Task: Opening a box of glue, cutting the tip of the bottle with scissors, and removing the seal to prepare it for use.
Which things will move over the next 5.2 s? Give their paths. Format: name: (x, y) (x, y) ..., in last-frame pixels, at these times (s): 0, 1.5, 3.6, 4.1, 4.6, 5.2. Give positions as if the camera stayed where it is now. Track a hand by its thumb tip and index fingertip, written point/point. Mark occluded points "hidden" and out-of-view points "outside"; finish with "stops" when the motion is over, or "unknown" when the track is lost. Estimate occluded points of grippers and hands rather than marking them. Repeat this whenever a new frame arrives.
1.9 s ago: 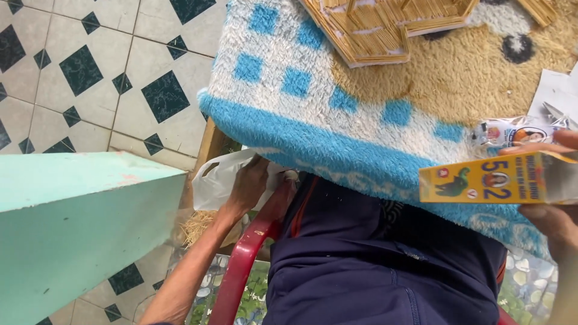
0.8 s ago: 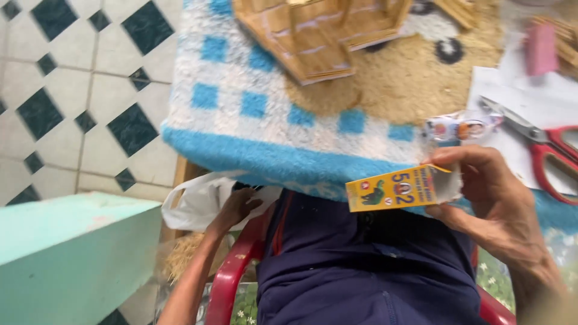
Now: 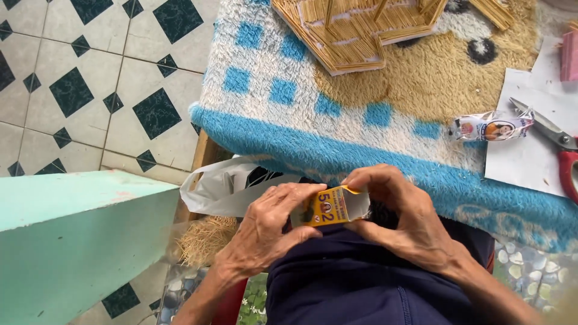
clear printed plastic wrapper: (491, 127) (491, 127) hidden (484, 126) outside outside
small white glue bottle: (486, 128) (486, 128) hidden (479, 126) outside outside
white plastic bag: (228, 188) (224, 188) (230, 192) (235, 178) stops
left hand: (320, 233)/(322, 186) (249, 190)/(247, 181) (241, 178)/(240, 176) (229, 204)/(237, 200) outside outside
right hand: (348, 223)/(355, 189) (524, 139)/(550, 93) unknown

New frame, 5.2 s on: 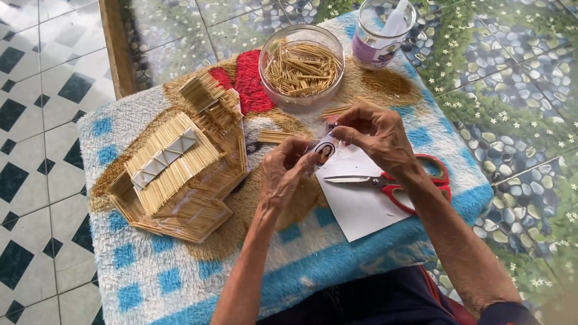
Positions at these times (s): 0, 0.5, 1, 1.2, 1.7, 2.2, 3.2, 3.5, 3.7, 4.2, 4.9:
clear printed plastic wrapper: (324, 152) (301, 156) (299, 150) (304, 149) (301, 149) (301, 150) (308, 155) (304, 155) (299, 147) (303, 152) (305, 154)
small white glue bottle: (322, 153) (301, 158) (298, 154) (304, 154) (300, 155) (300, 155) (306, 159) (302, 161) (297, 154) (300, 160) (303, 160)
red-handled scissors: (387, 181) (387, 181) (387, 181) (384, 182) (393, 158) (368, 152) (360, 159) (361, 154) (362, 149) (363, 149) (359, 157)
left hand: (320, 157)/(314, 149) (310, 147)/(308, 144) (304, 145)/(302, 142) (305, 146)/(304, 141) (305, 147)/(301, 140) (305, 150)/(302, 141) (311, 156)/(311, 151) (307, 153)/(307, 142) (301, 147)/(299, 136) (302, 152)/(302, 137) (306, 153)/(307, 141)
right hand: (333, 134)/(335, 125) (306, 138)/(308, 134) (348, 143)/(345, 131) (406, 191)/(395, 166) (414, 186)/(411, 159) (372, 193)/(383, 147) (363, 195)/(377, 157) (366, 194)/(380, 146) (362, 186)/(383, 143) (362, 180)/(381, 148) (366, 195)/(377, 153)

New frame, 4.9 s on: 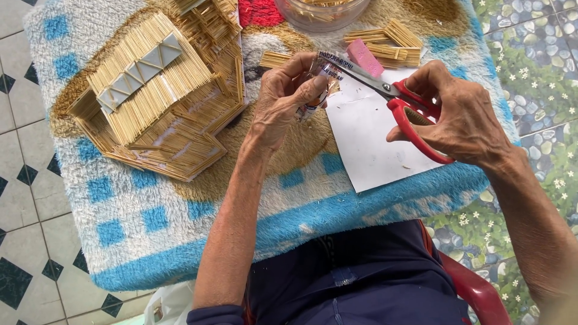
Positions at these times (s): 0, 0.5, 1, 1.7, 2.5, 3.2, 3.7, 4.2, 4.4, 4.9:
clear printed plastic wrapper: (322, 83) (323, 86) (328, 94) (319, 82) (320, 78) (323, 72) (331, 72) (335, 76) (334, 78) (337, 89)
small white glue bottle: (319, 90) (319, 93) (324, 99) (316, 87) (317, 84) (321, 75) (329, 75) (332, 80) (332, 81) (335, 92)
red-handled scissors: (392, 92) (392, 98) (389, 99) (412, 126) (403, 128) stops
small strip of printed plastic: hidden hidden hidden (373, 103) (388, 101) hidden hidden hidden hidden hidden
left hand: (325, 81)/(327, 66) (327, 82)/(330, 74) (333, 89)/(340, 87) (323, 79)/(323, 65) (328, 77)/(324, 66) (322, 70)/(321, 56) (331, 83)/(327, 65) (337, 88)/(331, 69) (337, 89)/(332, 72) (338, 93)/(338, 77)
right hand: (388, 142)/(410, 91) (387, 141)/(412, 100) (383, 147)/(410, 98) (418, 152)/(434, 120) (381, 107)/(383, 99) outside (370, 47)/(367, 40) (352, 59)/(354, 55) (355, 64)/(353, 57) (358, 66)/(356, 56)

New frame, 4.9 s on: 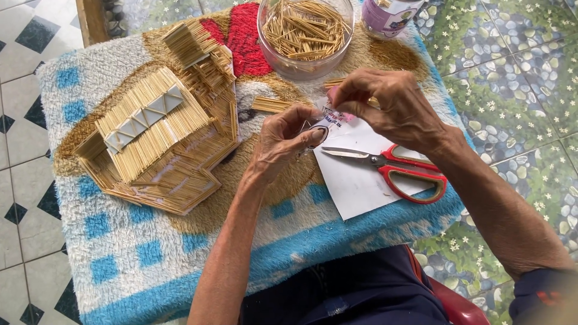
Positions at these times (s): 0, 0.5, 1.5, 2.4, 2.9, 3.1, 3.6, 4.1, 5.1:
clear printed plastic wrapper: (321, 129) (320, 126) (313, 147) (315, 121) (320, 116) (322, 119) (327, 119) (332, 120) (333, 120)
small white glue bottle: (319, 132) (318, 129) (312, 152) (314, 120) (327, 108) (359, 93) (381, 122) (372, 125) (372, 125)
left hand: (321, 133)/(321, 118) (324, 131)/(320, 117) (307, 117)/(305, 114) (320, 126)/(313, 119) (318, 130)/(315, 117) (320, 131)/(319, 115) (303, 116)/(318, 103) (308, 118)/(325, 107) (312, 121)/(323, 108)
right hand: (336, 110)/(334, 103) (341, 108)/(337, 107) (317, 116)/(316, 111) (338, 103)/(334, 101) (352, 91)/(358, 87) (394, 78)/(395, 74) (410, 107)/(410, 108) (354, 122)/(359, 83) (350, 104)/(353, 88)

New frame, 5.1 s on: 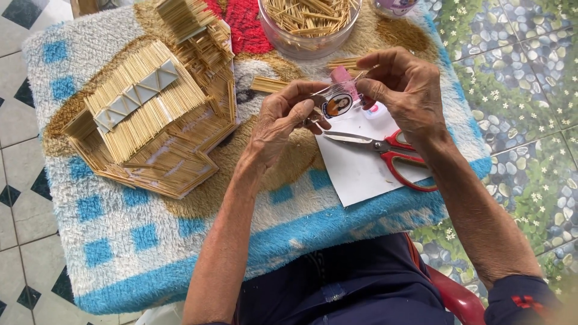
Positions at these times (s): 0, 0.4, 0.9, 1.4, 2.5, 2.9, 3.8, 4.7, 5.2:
clear printed plastic wrapper: (337, 102) (341, 98) (345, 98) (343, 93) (331, 87) (332, 88) (330, 85) (332, 87) (332, 90)
left hand: (314, 103)/(326, 89) (312, 97)/(324, 88) (318, 105)/(323, 90) (319, 111)/(317, 80) (308, 103)/(304, 71) (309, 106)/(306, 73) (311, 98)/(309, 71) (311, 108)/(309, 82) (311, 109)/(309, 89)
right hand: (355, 84)/(360, 67) (360, 82)/(366, 69) (370, 79)/(372, 61) (372, 77)/(378, 61) (361, 85)/(365, 74) (359, 89)/(365, 72) (354, 93)/(357, 72) (352, 85)/(349, 69) (354, 80)/(350, 70)

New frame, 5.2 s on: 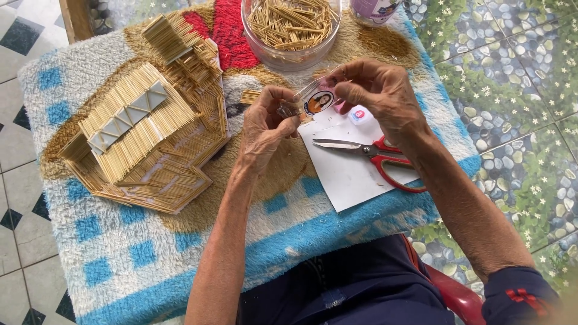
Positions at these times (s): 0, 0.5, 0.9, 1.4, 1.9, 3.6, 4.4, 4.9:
clear printed plastic wrapper: (315, 101) (316, 99) (313, 96) (361, 16) outside hidden outside outside
small white glue bottle: (363, 114) (363, 114) (363, 114) (363, 114) (363, 114) (363, 114) (372, 107) (336, 116)
left hand: (297, 120)/(293, 101) (304, 116)/(299, 102) (301, 112)/(297, 101) (293, 99)/(291, 82) (291, 98)/(290, 84) (296, 98)/(295, 86) (299, 101)/(297, 91) (320, 125)/(314, 98)

